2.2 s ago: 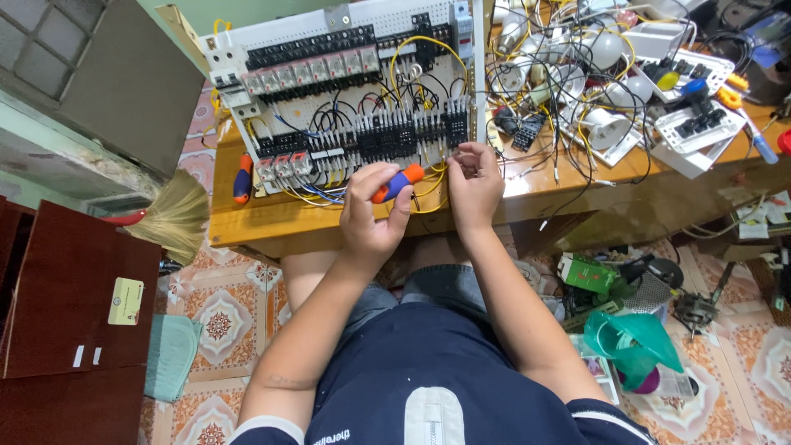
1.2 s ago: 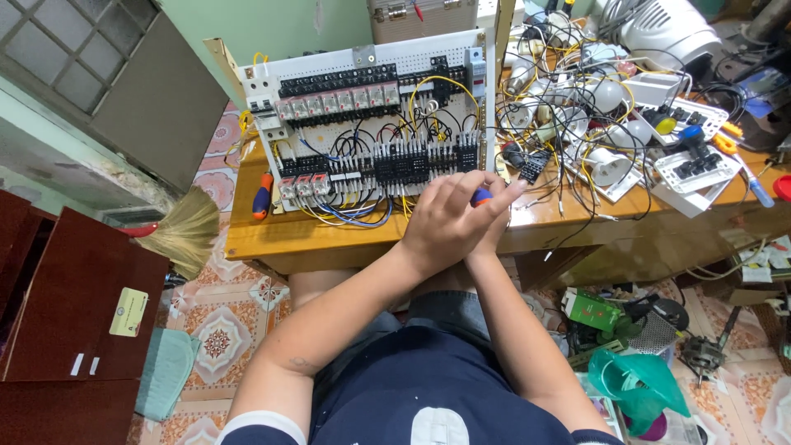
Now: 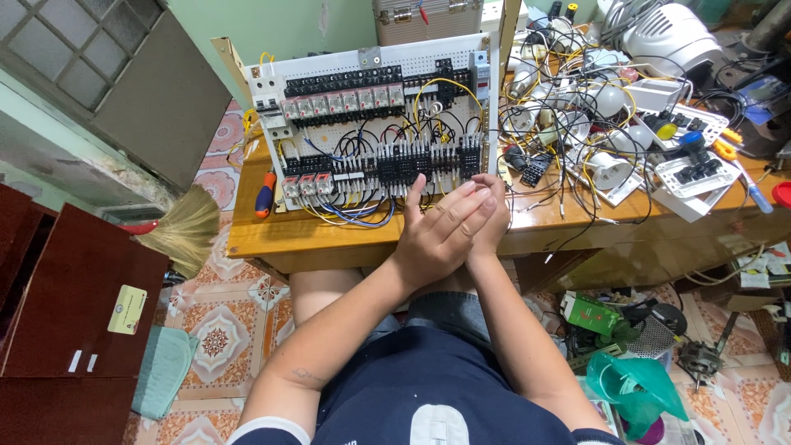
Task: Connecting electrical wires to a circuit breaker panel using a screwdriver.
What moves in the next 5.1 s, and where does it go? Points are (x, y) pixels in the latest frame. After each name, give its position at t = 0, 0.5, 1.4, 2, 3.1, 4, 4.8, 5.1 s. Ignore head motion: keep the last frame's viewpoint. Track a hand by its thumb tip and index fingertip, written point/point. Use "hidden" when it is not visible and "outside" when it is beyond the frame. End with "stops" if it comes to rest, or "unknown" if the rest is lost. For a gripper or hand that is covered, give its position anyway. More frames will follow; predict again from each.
orange and blue screwdriver: (476, 204) (474, 207) (474, 206) (473, 209) (473, 205) (411, 192) (304, 210) (315, 207)
left hand: (468, 221)/(498, 203) (472, 219)/(499, 196) (478, 220)/(511, 221) (477, 224)/(504, 225) (465, 208)/(496, 203) (405, 204)/(387, 188) (293, 227)/(290, 215) (301, 222)/(302, 216)
right hand: (467, 193)/(476, 182) (469, 191)/(476, 182) (461, 198)/(475, 180) (460, 195)/(472, 184) (455, 204)/(473, 186) (460, 197)/(470, 188) (573, 155)/(583, 149) (564, 63)/(565, 60)

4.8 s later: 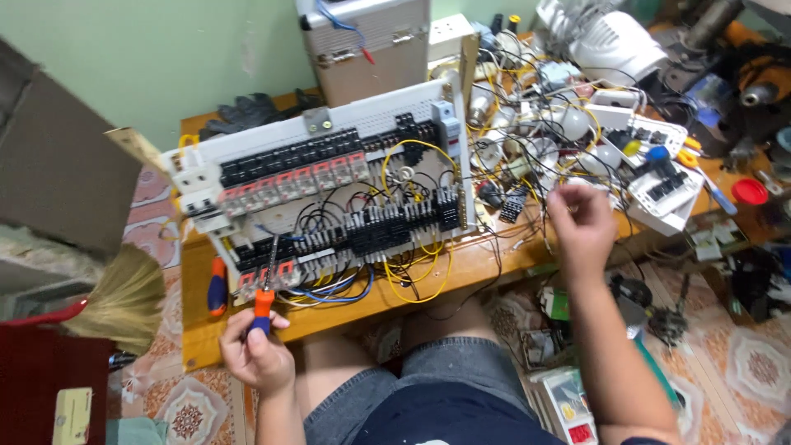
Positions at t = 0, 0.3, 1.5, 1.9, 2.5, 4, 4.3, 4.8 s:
orange and blue screwdriver: (263, 307) (276, 301) (282, 306) (294, 359) (382, 396) (369, 398) (371, 402) (397, 407)
black wire with white ferrules: hidden (521, 100) (449, 260) (430, 320) (404, 368) (405, 380) (398, 385) (430, 396)
left hand: (255, 332)/(248, 318) (263, 325)/(263, 315) (270, 323)/(261, 311) (263, 366)/(265, 351) (415, 387)/(408, 371) (397, 387)/(401, 380) (381, 386)/(391, 384) (418, 413)/(414, 413)
right hand: (554, 199)/(563, 192) (527, 99)/(528, 95) (458, 254)/(448, 250) (439, 328)/(421, 320) (418, 376)/(413, 343) (418, 390)/(414, 378) (418, 399)/(415, 388) (450, 396)/(449, 381)

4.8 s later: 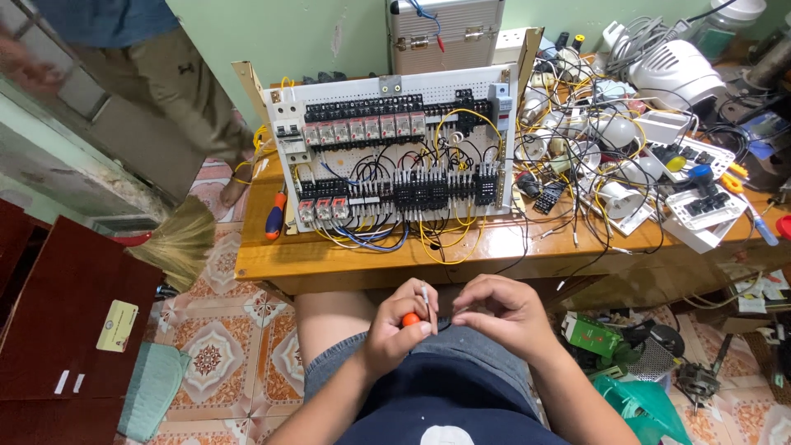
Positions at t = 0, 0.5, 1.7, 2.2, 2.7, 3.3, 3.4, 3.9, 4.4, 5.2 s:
orange and blue screwdriver: (412, 321) (432, 331) (421, 254) (421, 243) (440, 212) (465, 225) (465, 224) (468, 218) (471, 212) hidden
black wire with white ferrules: (441, 319) (453, 315) (467, 220) (469, 219) (468, 216) (473, 218) (474, 218) hidden hidden hidden
left hand: (429, 329)/(425, 331) (449, 339)/(453, 337) (420, 261)/(410, 245) (419, 256)/(413, 239) (446, 222)/(441, 200) (476, 227)/(476, 206) (476, 225)/(476, 205) (495, 226)/(507, 215) (484, 228)/(495, 212) (499, 222)/(504, 190)
right hand: (458, 324)/(460, 309) (461, 309)/(455, 280) (455, 212)/(457, 211) (459, 210)/(458, 209) (458, 208)/(458, 209) (460, 209)/(459, 209) (459, 209)/(458, 210) (458, 210)/(460, 220) stops

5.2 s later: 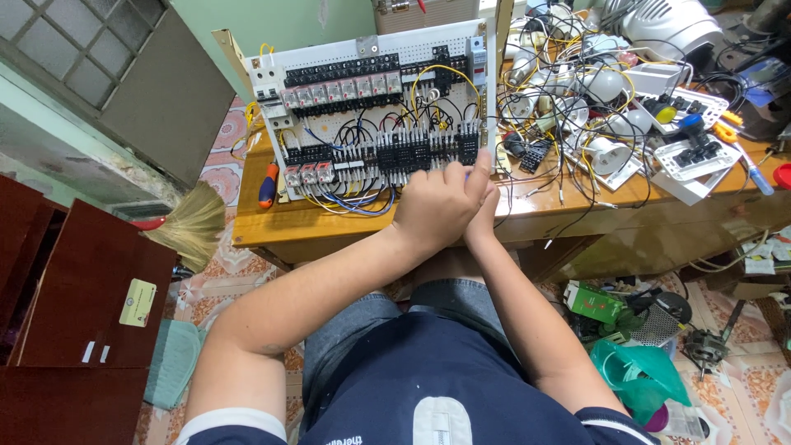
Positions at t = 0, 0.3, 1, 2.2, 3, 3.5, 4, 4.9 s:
left hand: (481, 176)/(486, 143) (489, 178)/(497, 126) (480, 176)/(482, 139) (459, 172)/(447, 154) (459, 164)/(441, 148) (464, 172)/(477, 133) (455, 168)/(462, 117) (454, 157)/(459, 124)

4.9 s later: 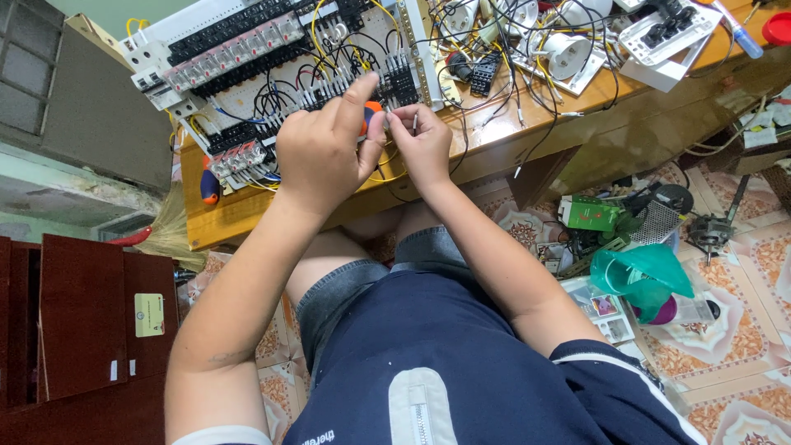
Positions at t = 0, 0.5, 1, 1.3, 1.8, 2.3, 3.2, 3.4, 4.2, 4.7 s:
orange and blue screwdriver: (371, 115) (365, 113) (374, 116) (371, 115) (377, 111) (377, 113) (384, 115) (382, 123) (333, 131) (359, 126)
left hand: (375, 109)/(365, 68) (370, 111)/(358, 63) (383, 119)/(373, 70) (394, 129)/(396, 95) (384, 102)/(371, 83) (385, 105)/(372, 85) (388, 107)/(378, 87) (390, 125)/(381, 102) (337, 134)/(321, 119) (364, 125)/(351, 121)
right hand: (391, 119)/(391, 119) (391, 118)/(391, 119) (392, 119)/(406, 112) (389, 121)/(394, 117) (395, 118)/(395, 119) (396, 117)/(398, 119) (397, 122)/(408, 119) stops

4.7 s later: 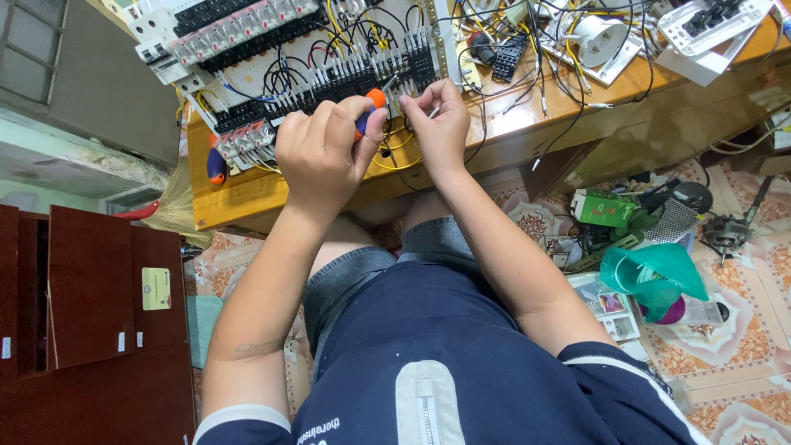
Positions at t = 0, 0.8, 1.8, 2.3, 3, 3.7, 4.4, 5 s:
orange and blue screwdriver: (371, 105) (355, 118) (354, 151) (344, 152) (341, 168) (335, 179) (327, 180) (328, 184)
black wire with white ferrules: (429, 112) (421, 124) (424, 131) (405, 140) (402, 145) (401, 148) (397, 157) (399, 149)
left hand: (377, 104)/(362, 99) (365, 127)/(346, 116) (365, 161)/(346, 151) (353, 154)/(334, 139) (345, 177)/(330, 156) (317, 178)/(311, 176) (313, 179)/(297, 165) (316, 187)/(302, 175)
right hand: (406, 100)/(423, 105) (407, 116)/(399, 111) (406, 122)/(408, 116) (397, 130)/(398, 124) (395, 136)/(397, 133) (393, 141)/(397, 135) (390, 158)/(396, 149) (399, 150)/(404, 136)

